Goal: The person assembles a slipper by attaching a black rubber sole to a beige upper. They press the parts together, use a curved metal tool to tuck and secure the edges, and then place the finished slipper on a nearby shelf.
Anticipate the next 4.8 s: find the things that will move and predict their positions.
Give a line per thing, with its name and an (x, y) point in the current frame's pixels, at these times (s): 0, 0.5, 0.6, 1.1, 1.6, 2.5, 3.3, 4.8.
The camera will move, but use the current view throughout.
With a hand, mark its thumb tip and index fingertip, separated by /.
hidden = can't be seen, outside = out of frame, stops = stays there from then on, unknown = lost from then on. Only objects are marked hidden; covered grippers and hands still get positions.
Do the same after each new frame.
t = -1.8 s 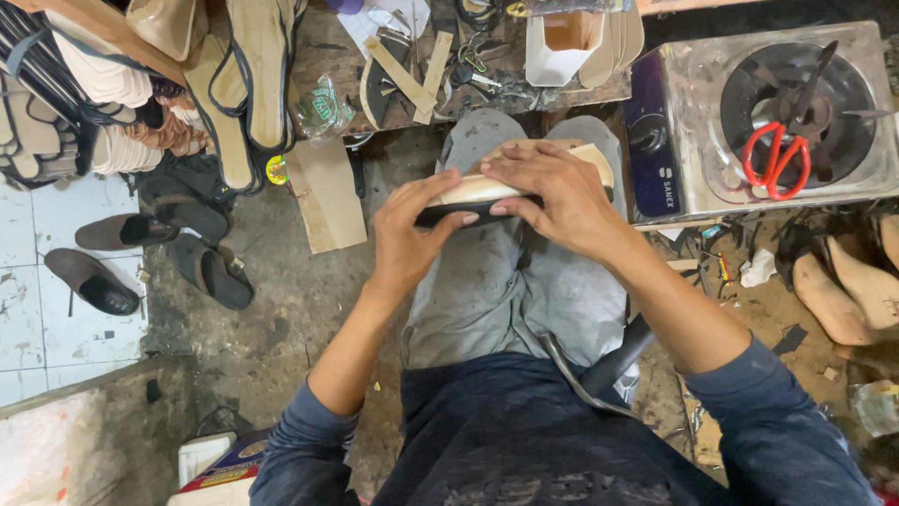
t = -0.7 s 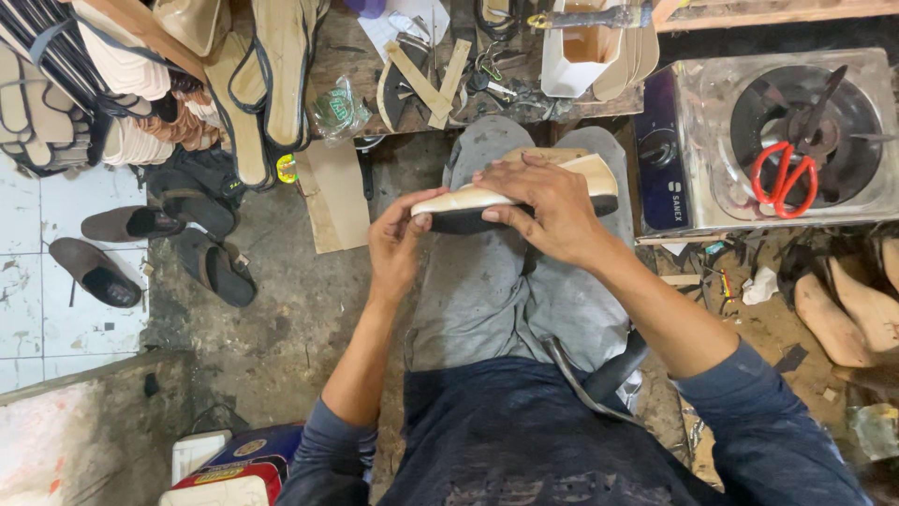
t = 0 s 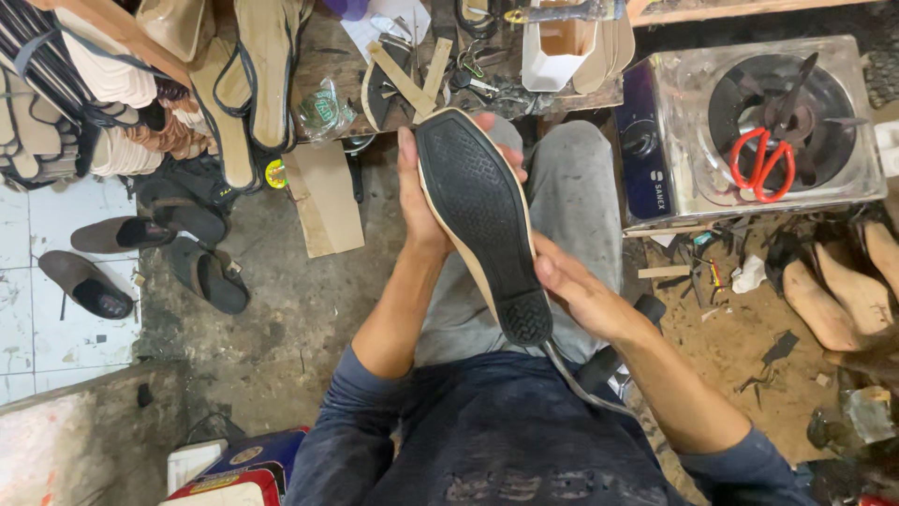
beige slipper with black sole on a wooden last: (482, 222) (523, 269) (519, 286) (510, 286) (511, 273) (514, 263) (517, 277) (546, 230)
curved metal hammer with black handle: (590, 379) (611, 383) (622, 357) (618, 284) (604, 246) (599, 208) (588, 138) (711, 362)
left hand: (394, 133)/(493, 118) (484, 172)/(529, 160) (524, 209)/(550, 188) (536, 188)/(564, 207) (525, 163)/(555, 205) (523, 159)/(555, 201) (526, 172)/(550, 205) (617, 194)/(650, 233)
right hand: (530, 273)/(512, 234) (620, 399)/(592, 366) (628, 387)/(615, 343) (592, 274)/(583, 254) (566, 251)/(562, 231) (570, 213)/(566, 204) (546, 180)/(539, 168) (664, 330)/(653, 297)

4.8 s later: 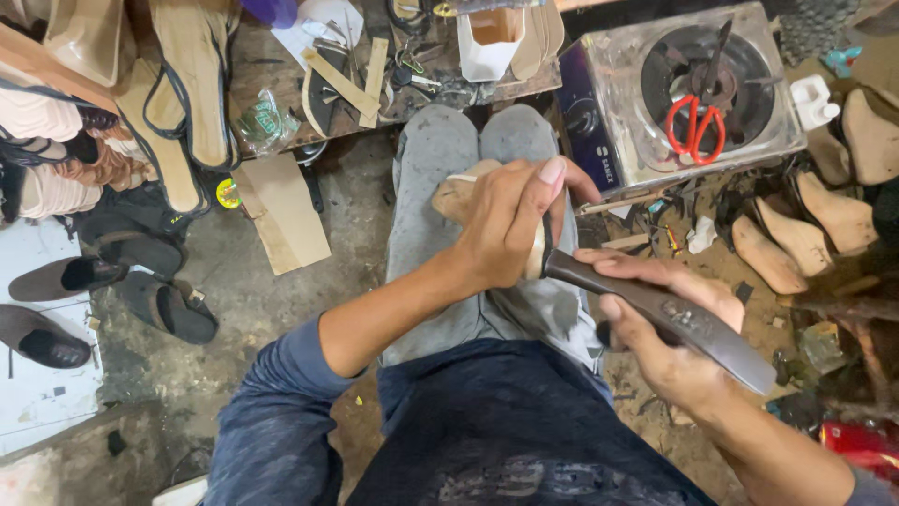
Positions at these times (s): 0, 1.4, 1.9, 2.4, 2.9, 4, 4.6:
beige slipper with black sole on a wooden last: (492, 211) (481, 237) (500, 245) (502, 232) stops
curved metal hammer with black handle: (653, 312) (594, 316) (633, 351) (643, 346) (632, 325) (606, 257) (584, 195)
left hand: (550, 166)/(589, 201) (472, 234)/(400, 204) (515, 251)/(507, 247) (520, 257)/(500, 246) (526, 263)/(501, 246) (528, 280)/(485, 256) (528, 274)/(506, 250)
right hand: (612, 291)/(599, 262) (576, 322)/(562, 294) (626, 336)/(605, 319) (602, 331)/(596, 313) (597, 312)/(592, 299) (567, 252)/(564, 245) (557, 188)/(554, 182)

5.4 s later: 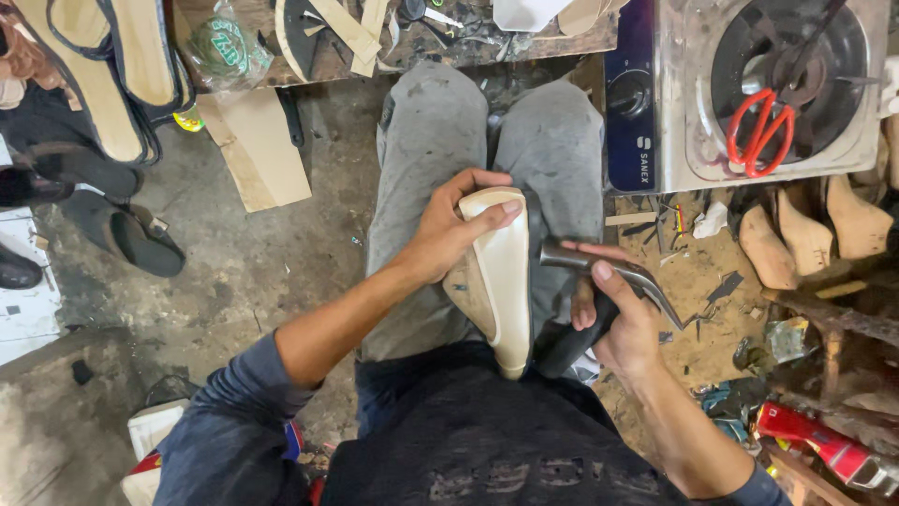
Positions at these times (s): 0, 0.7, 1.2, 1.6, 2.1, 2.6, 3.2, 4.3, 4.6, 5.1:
beige slipper with black sole on a wooden last: (499, 277) (498, 251) (498, 267) (471, 235) (579, 114) (563, 147) (457, 130) (480, 269) (478, 257) (482, 236)
curved metal hammer with black handle: (607, 288) (600, 205) (613, 219) (550, 427) outside outside outside (615, 282) (598, 252) (612, 200)
left hand: (513, 212)/(512, 187) (512, 197)/(512, 180) (494, 229)/(496, 193) (452, 289)/(438, 216) (562, 84)/(564, 0) (517, 202)/(526, 30) (418, 162)/(432, 106) (500, 203)/(511, 190) (502, 200)/(511, 189) (503, 191)/(512, 179)
right hand: (601, 270)/(585, 250) (592, 216)/(578, 208) (605, 216)/(587, 199) (561, 420)/(527, 365) (800, 27)/outside (731, 121)/(669, 40) (656, 245)/(667, 196) (597, 260)/(575, 226) (581, 235)/(559, 215) (570, 207)/(553, 192)

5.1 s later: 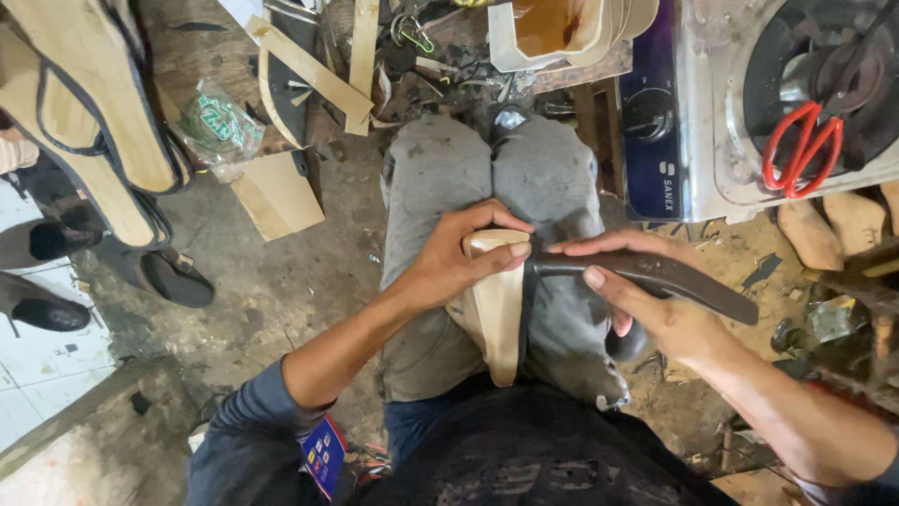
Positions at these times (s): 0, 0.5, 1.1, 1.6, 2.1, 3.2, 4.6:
beige slipper with black sole on a wooden last: (499, 302) (503, 349) (543, 394) (543, 391) (543, 369) (611, 381) (540, 375)
curved metal hammer with black handle: (635, 278) (629, 400) outside (684, 467) (738, 429) outside (690, 426)
left hand: (517, 255)/(526, 237) (498, 278)/(517, 279) (561, 390)/(542, 392) (551, 396)/(535, 401) (545, 363)/(526, 364) (795, 362)/(666, 331) (591, 315)/(587, 298)
right hand: (589, 277)/(570, 256) (622, 340)/(588, 304) (658, 440)/(644, 396) (660, 419)/(626, 379) (661, 386)/(625, 351) (740, 406)/(729, 341) (675, 347)/(648, 300)

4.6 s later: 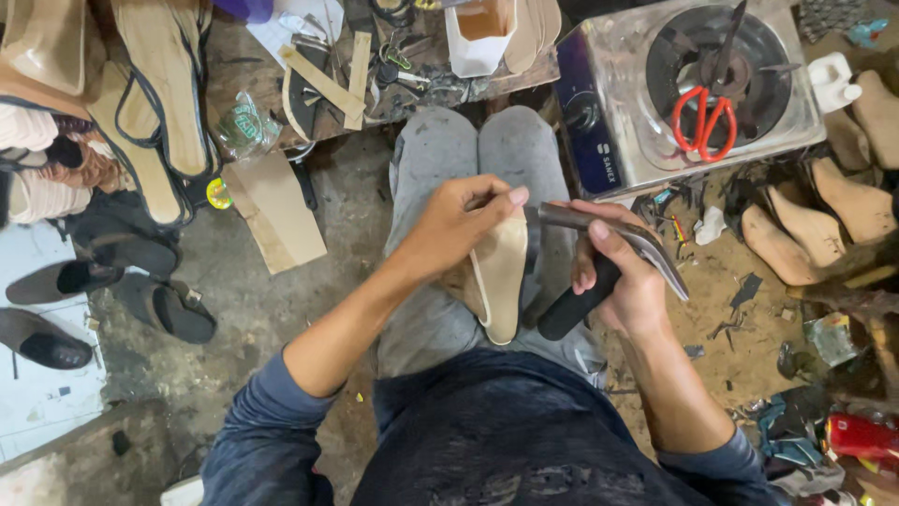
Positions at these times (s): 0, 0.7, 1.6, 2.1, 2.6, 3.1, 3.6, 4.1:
beige slipper with black sole on a wooden last: (497, 274) (470, 251) (471, 240) (467, 214) (467, 228) (466, 238) (469, 229) (471, 221)
curved metal hammer with black handle: (607, 250) (589, 192) (581, 190) (578, 174) (572, 171) (573, 194) (578, 173) (600, 260)
left hand: (528, 201)/(530, 204) (482, 189)/(515, 171) (486, 197)/(512, 181) (486, 176)/(507, 170) (478, 164)/(504, 167) (475, 180)/(505, 175) (480, 172)/(506, 167) (477, 188)/(476, 177)
right hand: (602, 227)/(580, 205) (568, 182)/(541, 185) (558, 190)/(535, 196) (547, 176)/(528, 190) (543, 164)/(519, 178) (549, 183)/(525, 193) (545, 171)/(529, 179) (606, 261)/(576, 227)

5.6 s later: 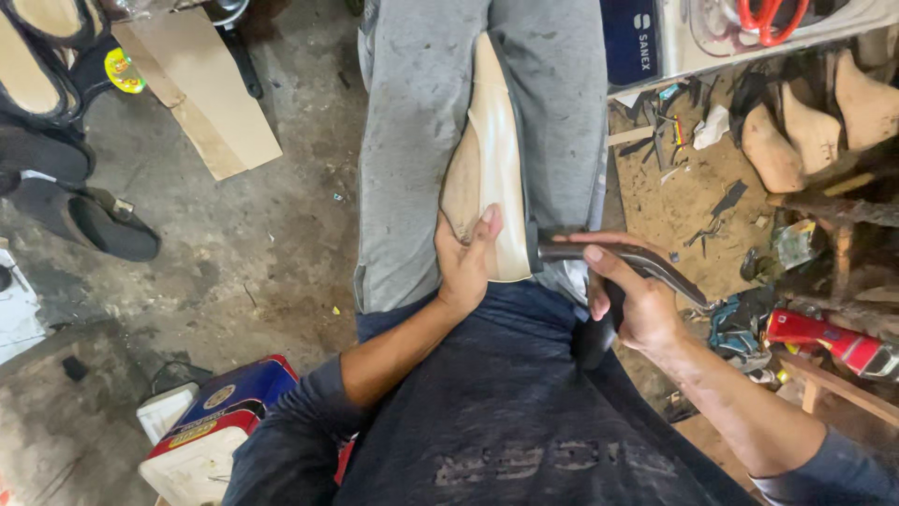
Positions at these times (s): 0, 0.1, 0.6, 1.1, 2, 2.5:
curved metal hammer with black handle: (618, 270) (616, 264) (620, 206) (605, 200) (606, 129) (608, 58)
right hand: (591, 248)/(569, 240) (591, 246)/(573, 233) (562, 199)/(551, 193) (574, 182)/(561, 173) (570, 111)/(562, 106) (532, 72)/(528, 69)

